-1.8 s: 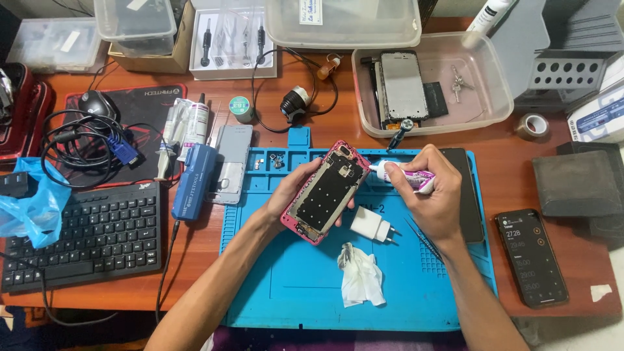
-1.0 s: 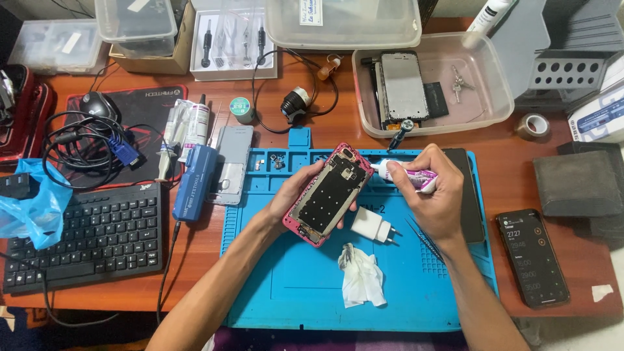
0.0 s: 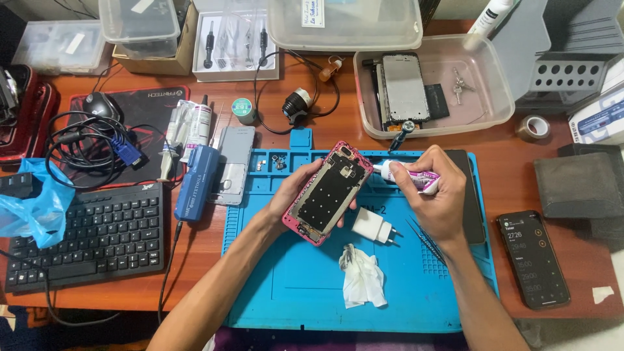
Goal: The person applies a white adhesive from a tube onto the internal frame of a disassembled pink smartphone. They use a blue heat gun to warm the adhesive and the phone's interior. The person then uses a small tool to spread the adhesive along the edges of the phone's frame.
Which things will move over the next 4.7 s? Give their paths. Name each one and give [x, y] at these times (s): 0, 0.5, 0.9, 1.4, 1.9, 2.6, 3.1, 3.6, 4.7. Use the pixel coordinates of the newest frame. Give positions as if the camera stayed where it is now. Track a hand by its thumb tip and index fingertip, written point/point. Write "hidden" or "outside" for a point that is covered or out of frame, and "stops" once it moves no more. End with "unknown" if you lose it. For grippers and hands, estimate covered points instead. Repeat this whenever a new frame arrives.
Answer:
white and purple glue tube: [409, 177] [410, 179] [409, 180] [407, 183] [404, 185] [398, 190] [392, 195] [388, 200] [379, 210]
left hand: [321, 156]/[358, 183] [315, 154]/[354, 182] [312, 151]/[352, 184] [310, 152]/[345, 187] [310, 150]/[343, 186] [309, 152]/[343, 184] [309, 151]/[345, 184] [308, 146]/[343, 179] [305, 143]/[338, 178]
right hand: [395, 164]/[406, 174] [394, 165]/[405, 175] [392, 167]/[404, 176] [390, 170]/[402, 180] [390, 171]/[400, 180] [382, 179]/[394, 187] [376, 186]/[386, 193] [369, 193]/[383, 200] [362, 203]/[373, 207]

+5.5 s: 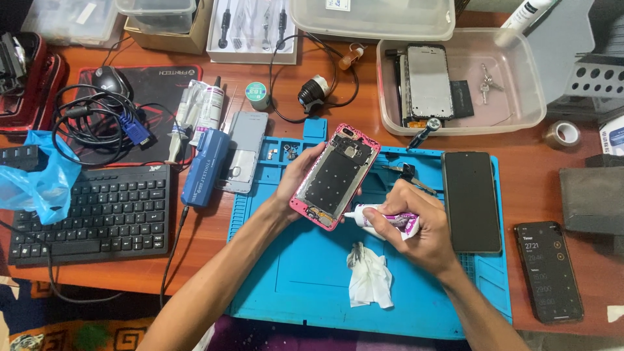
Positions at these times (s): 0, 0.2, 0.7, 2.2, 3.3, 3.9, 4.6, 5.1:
pink smartphone frame: [335, 176] [334, 176] [334, 174] [343, 179] [349, 181] stops
white and purple glue tube: [387, 221] [385, 223] [379, 227] [371, 227] [367, 224] [361, 222] [361, 220] [368, 215]
left hand: [323, 133]/[352, 166] [322, 131]/[353, 165] [321, 129]/[353, 164] [337, 144]/[359, 158] [340, 149]/[362, 154] [343, 153]/[361, 151] [345, 153]/[365, 146] [344, 154]/[361, 145]
right hand: [369, 212]/[379, 217] [366, 215]/[377, 220] [360, 221]/[373, 226] [352, 220]/[367, 225] [346, 219]/[362, 223] [342, 216]/[357, 223] [345, 212]/[357, 219] [349, 209]/[361, 214]

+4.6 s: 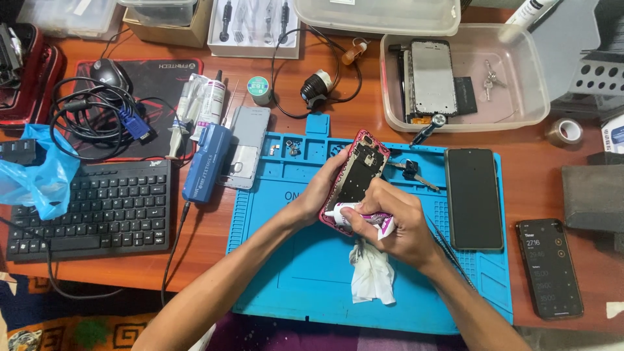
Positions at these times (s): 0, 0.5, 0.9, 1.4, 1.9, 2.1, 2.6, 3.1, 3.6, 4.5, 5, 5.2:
white and purple glue tube: [365, 218] [372, 213] [372, 211] [373, 207] [372, 213] [370, 212] [371, 216] [374, 209] [378, 202] [381, 194] stops
right hand: [348, 210]/[361, 217] [353, 207]/[365, 212] [353, 204]/[365, 209] [358, 198]/[368, 205] [354, 204]/[366, 210] [354, 204]/[364, 211] [353, 207]/[366, 215] [357, 199]/[368, 207] [361, 191]/[373, 200] [364, 185]/[375, 186] [361, 202]/[369, 178] [361, 205]/[367, 179]

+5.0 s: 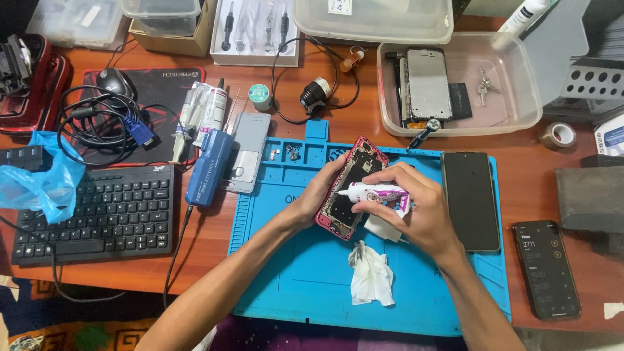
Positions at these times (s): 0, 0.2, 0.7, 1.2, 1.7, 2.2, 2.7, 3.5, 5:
pink smartphone frame: [352, 188] [352, 188] [353, 190] [353, 190] [353, 189] [353, 190] [354, 191] [348, 182] [342, 176]
white and purple glue tube: [378, 195] [379, 195] [378, 199] [380, 197] [384, 195] [386, 191] [391, 185] [426, 170] [404, 189]
left hand: [347, 155]/[366, 152] [347, 156]/[368, 155] [349, 158]/[366, 151] [349, 158]/[365, 151] [352, 157]/[366, 151] [350, 158]/[367, 151] [351, 158]/[371, 152] [337, 144]/[368, 167] [331, 140]/[364, 167]
right hand: [359, 205]/[366, 181] [359, 207]/[365, 181] [360, 202]/[365, 187] [363, 199]/[369, 189] [365, 195]/[371, 187] [368, 190]/[375, 182] [373, 182]/[380, 176] [406, 165]/[412, 158] [384, 183]/[393, 178]

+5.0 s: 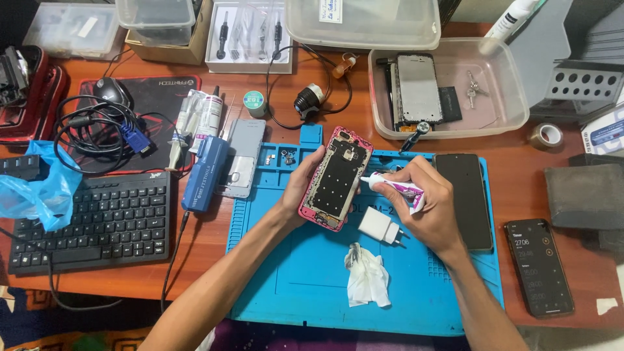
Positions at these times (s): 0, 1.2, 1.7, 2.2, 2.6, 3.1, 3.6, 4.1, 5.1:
white and purple glue tube: [396, 189] [392, 196] [389, 199] [386, 200] [386, 203] [384, 207] [382, 211] [386, 206] [418, 179]
left hand: [324, 143]/[357, 169] [321, 142]/[352, 163] [321, 145]/[351, 159] [322, 144]/[352, 158] [325, 144]/[354, 157] [319, 140]/[351, 155] [321, 142]/[349, 150] [320, 141]/[349, 149] [328, 143]/[364, 168]
right hand: [376, 184]/[385, 179] [373, 194]/[380, 189] [371, 199]/[377, 194] [368, 199]/[374, 194] [368, 202]/[374, 198] [363, 209]/[369, 203] [362, 211]/[366, 207] [363, 209]/[370, 202] [398, 169]/[408, 167]

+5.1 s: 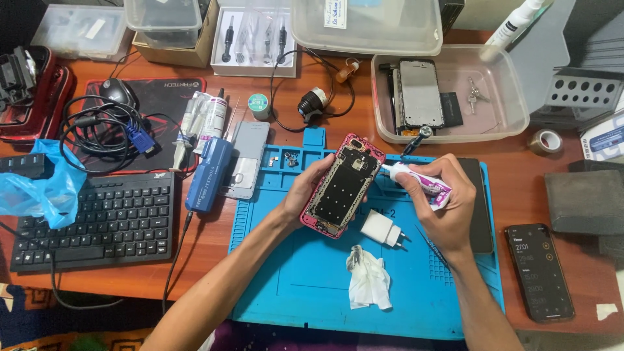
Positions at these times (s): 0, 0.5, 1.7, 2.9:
white and purple glue tube: [420, 182] [417, 184] [405, 189] [431, 166]
left hand: [332, 146]/[366, 171] [330, 148]/[365, 173] [340, 156]/[372, 176] [322, 152]/[361, 167]
right hand: [401, 173]/[411, 170] [397, 176]/[407, 176] [382, 182]/[396, 176] [455, 158]/[429, 150]

